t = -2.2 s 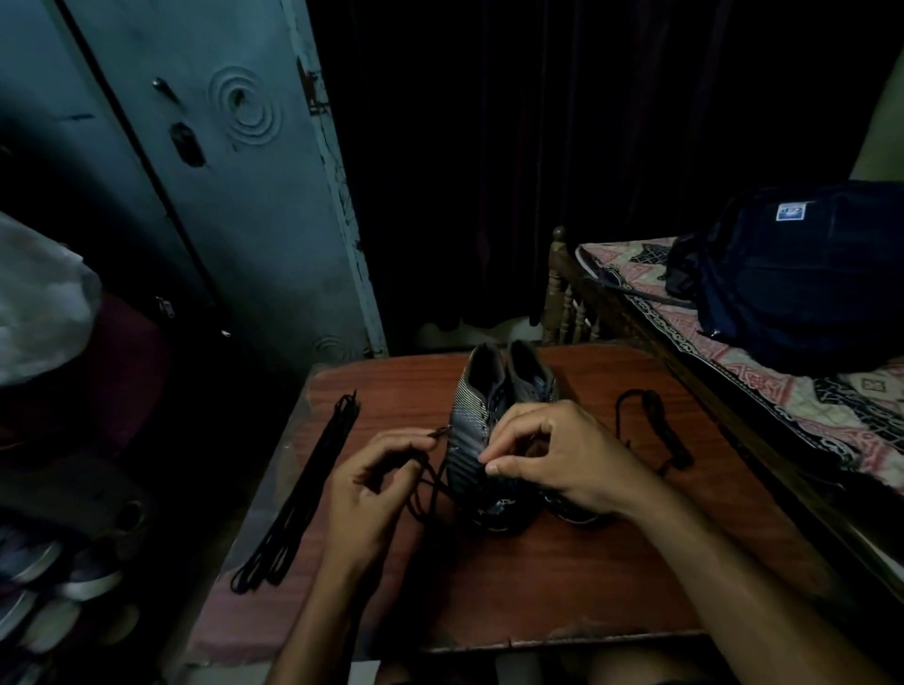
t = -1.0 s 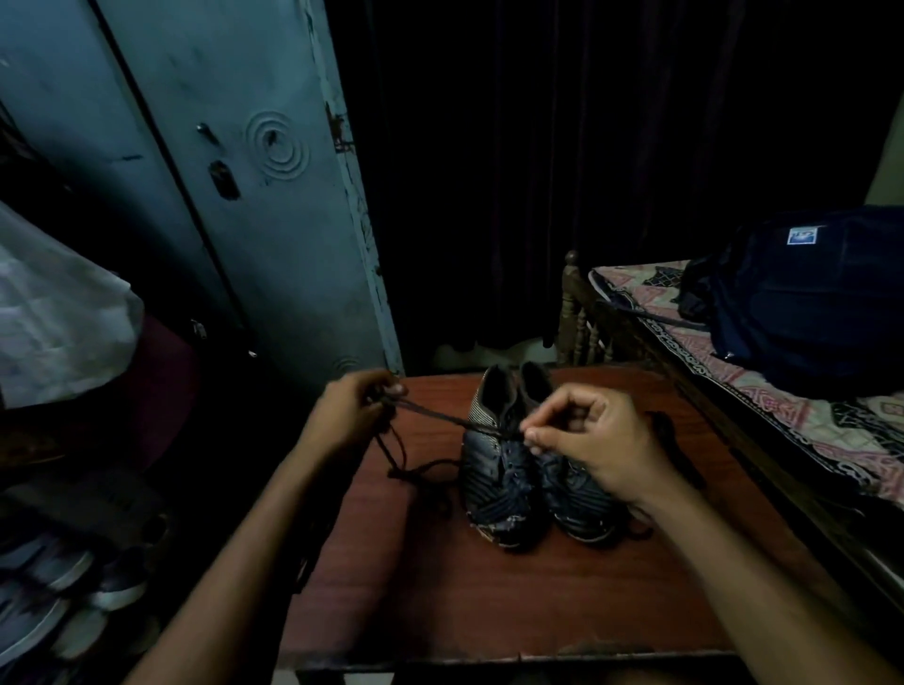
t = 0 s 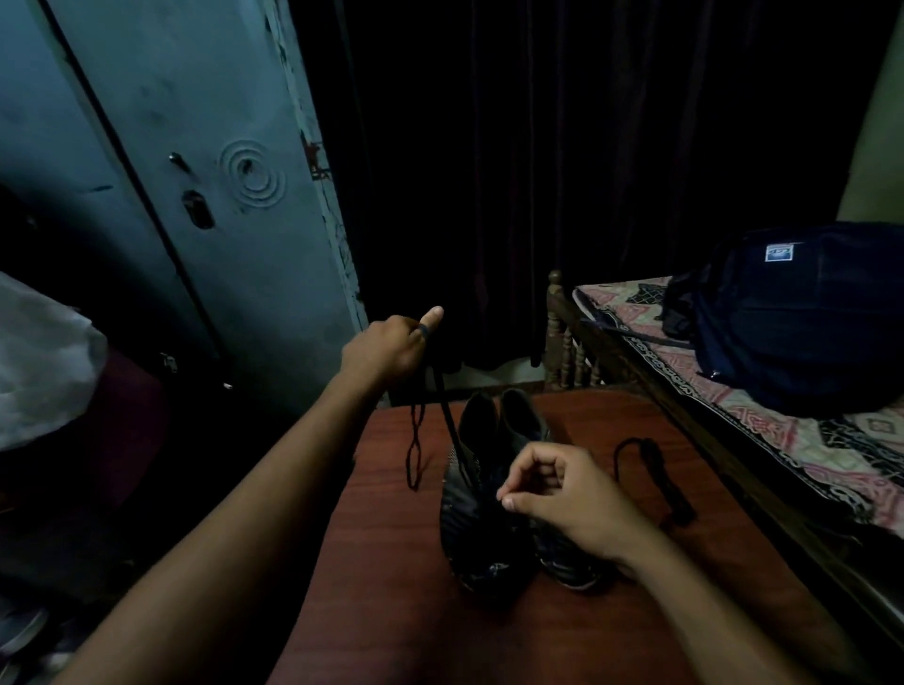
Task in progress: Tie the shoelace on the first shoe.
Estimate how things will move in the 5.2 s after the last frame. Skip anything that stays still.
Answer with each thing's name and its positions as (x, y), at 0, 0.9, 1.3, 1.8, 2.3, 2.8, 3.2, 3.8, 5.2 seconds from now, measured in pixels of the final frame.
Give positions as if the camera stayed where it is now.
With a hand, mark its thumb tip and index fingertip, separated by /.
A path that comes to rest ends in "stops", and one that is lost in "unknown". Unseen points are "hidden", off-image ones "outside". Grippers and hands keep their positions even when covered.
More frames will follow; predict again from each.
dark sports shoe with white mesh heel: (480, 497) (480, 497) (480, 497) (469, 480) (442, 472) (439, 469) (439, 469) (441, 472) (450, 465)
black shoelace: (435, 395) (459, 403) (483, 394) (483, 421) (459, 423) (462, 432) (458, 434) (470, 436) (468, 447)
dark striped sports shoe: (548, 491) (554, 470) stops
left hand: (442, 309)/(421, 346) (461, 389)/(476, 378) (494, 369)/(501, 356) (455, 467)/(451, 442) (434, 484)/(440, 460) (459, 461)/(458, 445) (454, 455)/(434, 445) (425, 482)/(433, 452) (469, 483)/(460, 461)
right hand: (503, 502)/(511, 490) (475, 452)/(474, 452) (519, 427)/(520, 426) (531, 409)/(527, 409) (478, 445)/(473, 435) (463, 452)/(473, 428) (457, 458)/(451, 448) (478, 448)/(473, 446) (466, 472)/(463, 472)

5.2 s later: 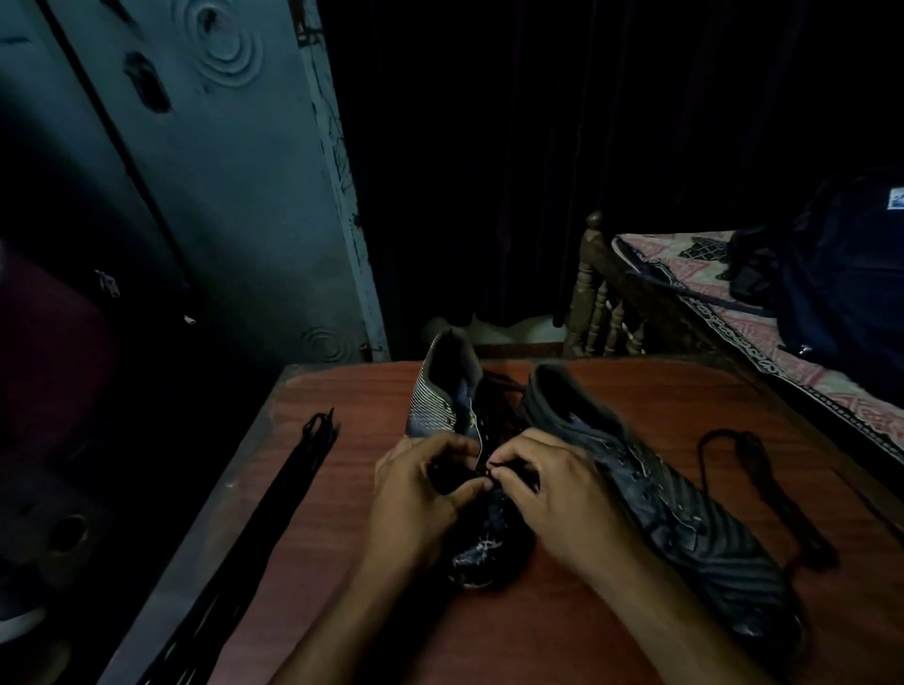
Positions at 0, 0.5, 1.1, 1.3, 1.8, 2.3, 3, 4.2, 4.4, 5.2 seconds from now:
dark sports shoe with white mesh heel: (472, 459) (471, 461) (474, 458) (475, 459) (479, 459) (475, 458) (475, 458) (486, 471) (483, 463) (461, 465)
black shoelace: (497, 431) (494, 432) (498, 427) (499, 428) (503, 429) (499, 427) (496, 425) (512, 416) (506, 415) (482, 434)
left hand: (494, 481)/(486, 453) (493, 481)/(484, 449) (474, 470)/(486, 455) (478, 471)/(486, 455) (486, 472)/(494, 439) (484, 467)/(488, 439) (458, 474)/(475, 462) (459, 504)/(481, 462) (464, 494)/(479, 459) (446, 484)/(460, 452)
right hand: (492, 466)/(488, 466) (493, 462)/(491, 459) (490, 478)/(490, 474) (494, 477)/(486, 475) (497, 476)/(493, 471) (493, 476)/(483, 463) (485, 471)/(482, 446) (491, 451)/(489, 447) (498, 451)/(497, 445) (472, 473)/(468, 478)

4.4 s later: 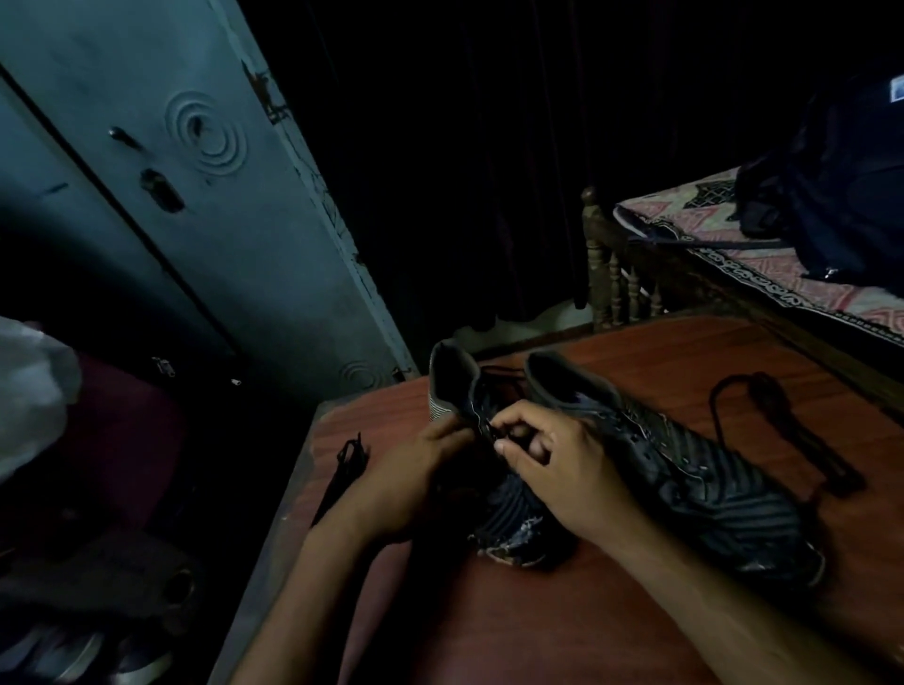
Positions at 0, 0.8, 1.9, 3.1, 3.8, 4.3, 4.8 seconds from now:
black shoelace: (499, 407) (486, 429) (493, 424) (490, 435) (496, 421) stops
left hand: (481, 486)/(490, 452) (463, 480)/(470, 449) (461, 479)/(451, 457) (463, 490)/(454, 472) (469, 494)/(457, 475) (469, 498)/(460, 482) (470, 500)/(462, 485)
right hand: (500, 441)/(495, 436) (485, 466)/(482, 471) (476, 472)/(479, 474) (467, 482)/(474, 490) (475, 478)/(478, 490) (478, 489)/(479, 492) (477, 490)/(479, 494)

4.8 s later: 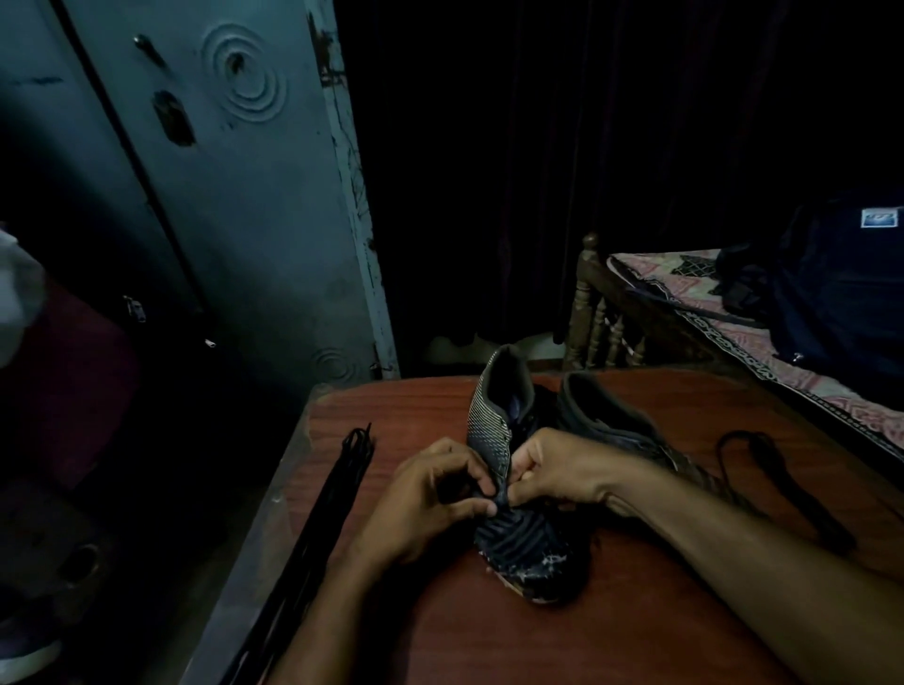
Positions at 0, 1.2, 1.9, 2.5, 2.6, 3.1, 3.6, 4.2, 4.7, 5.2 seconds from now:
dark sports shoe with white mesh heel: (520, 475) (520, 482) (533, 486) (534, 481) (554, 474) (754, 578) stops
black shoelace: (534, 427) (537, 437) (526, 485) (519, 483) (516, 483) (518, 509) (562, 502) (593, 502) (660, 455) (676, 495)
left hand: (500, 507)/(493, 490) (497, 503)/(492, 487) (503, 507)/(511, 491) (499, 481)/(496, 486) (491, 468)/(488, 476) (462, 483)/(477, 476) (552, 481)/(515, 456) (585, 498)/(586, 495) (636, 425)/(649, 427) (667, 394)/(684, 398)
right hand: (502, 499)/(505, 503) (499, 494)/(503, 499) (518, 497)/(516, 503) (505, 498)/(506, 496) (508, 504)/(509, 496) (556, 517)/(553, 506) (561, 486)/(548, 457) (598, 469)/(599, 457) (661, 407)/(686, 388) (694, 400)/(682, 366)

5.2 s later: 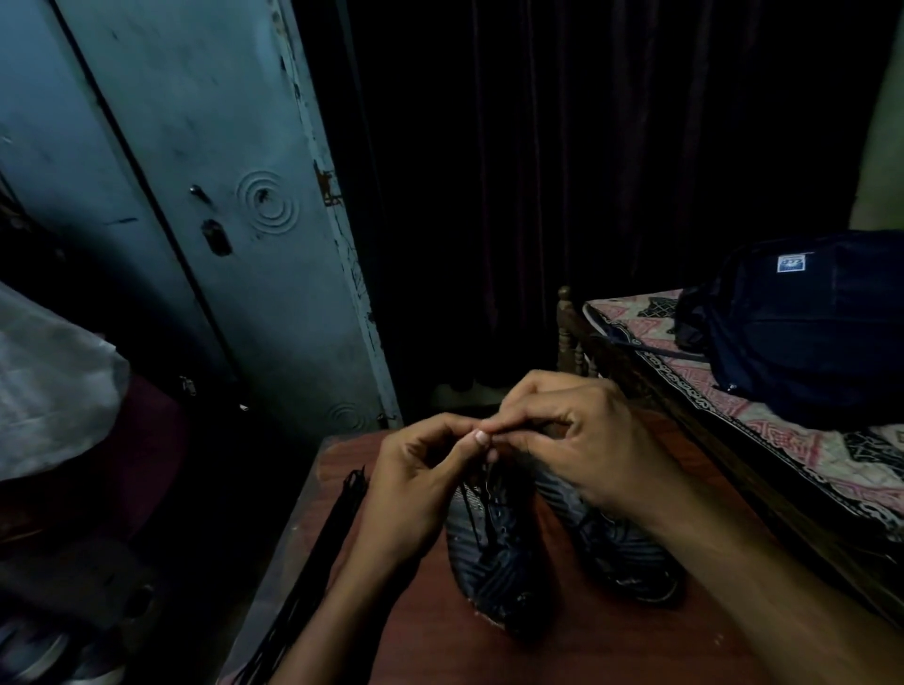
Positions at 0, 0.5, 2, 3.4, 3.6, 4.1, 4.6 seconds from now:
dark sports shoe with white mesh heel: (494, 525) (495, 525) (456, 498) stops
black shoelace: (484, 487) (496, 465) (499, 537) (521, 504) (520, 503) (510, 486) (508, 471)
left hand: (482, 435)/(497, 437) (518, 560)/(495, 481) (507, 479)/(520, 488) (534, 480)/(523, 486) (537, 480)/(529, 486) (500, 474)/(512, 495) (487, 511)/(481, 515)
right hand: (495, 437)/(483, 421) (504, 425)/(504, 424) (525, 497)/(517, 475) (521, 503)/(521, 516) (526, 501)/(537, 553) (541, 401)/(475, 401) (479, 503)/(473, 510)

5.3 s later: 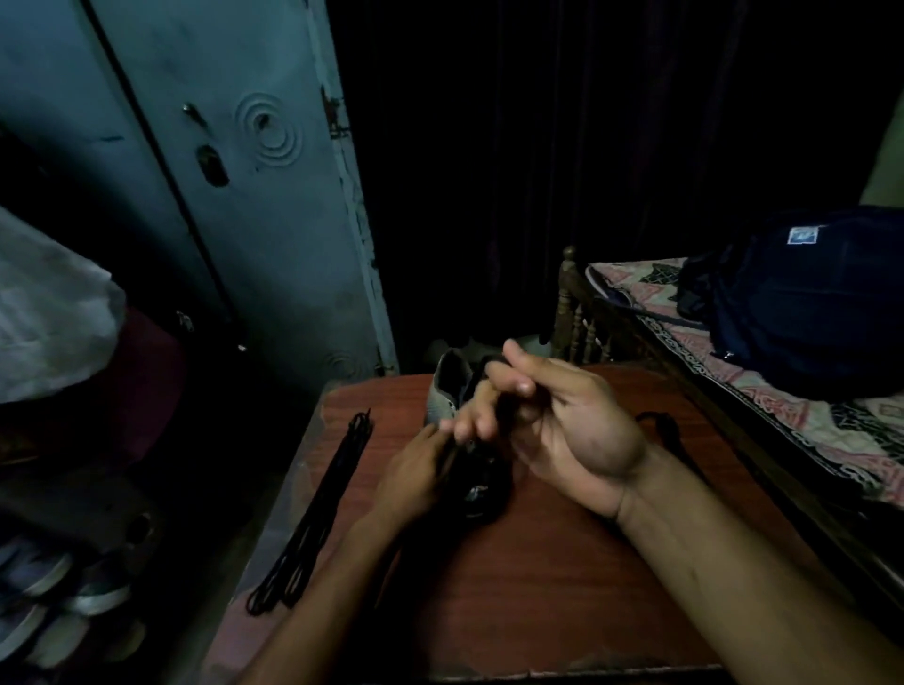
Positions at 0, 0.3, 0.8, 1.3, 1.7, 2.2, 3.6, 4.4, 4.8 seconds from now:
dark sports shoe with white mesh heel: (466, 441) (463, 439) (463, 434) (464, 437) (465, 435) (464, 430) (457, 420) stops
black shoelace: (494, 398) (488, 345) (547, 337) (533, 303) (539, 335) (502, 382) (488, 403) (465, 403) (441, 409)
left hand: (465, 449)/(452, 444) (471, 448)/(456, 452) (467, 441)/(464, 436) (469, 461)/(468, 435) (468, 464)/(475, 423) (481, 458)/(480, 433) (447, 418)/(453, 424) (432, 415)/(443, 408) (430, 415)/(434, 410)
right hand: (504, 344)/(529, 390) (532, 263)/(532, 312) (622, 230)/(582, 269) (518, 301)/(513, 270) (545, 331)/(545, 327) (511, 330)/(516, 330) (470, 342)/(492, 364) (471, 383)/(490, 383) (452, 389)/(467, 354)

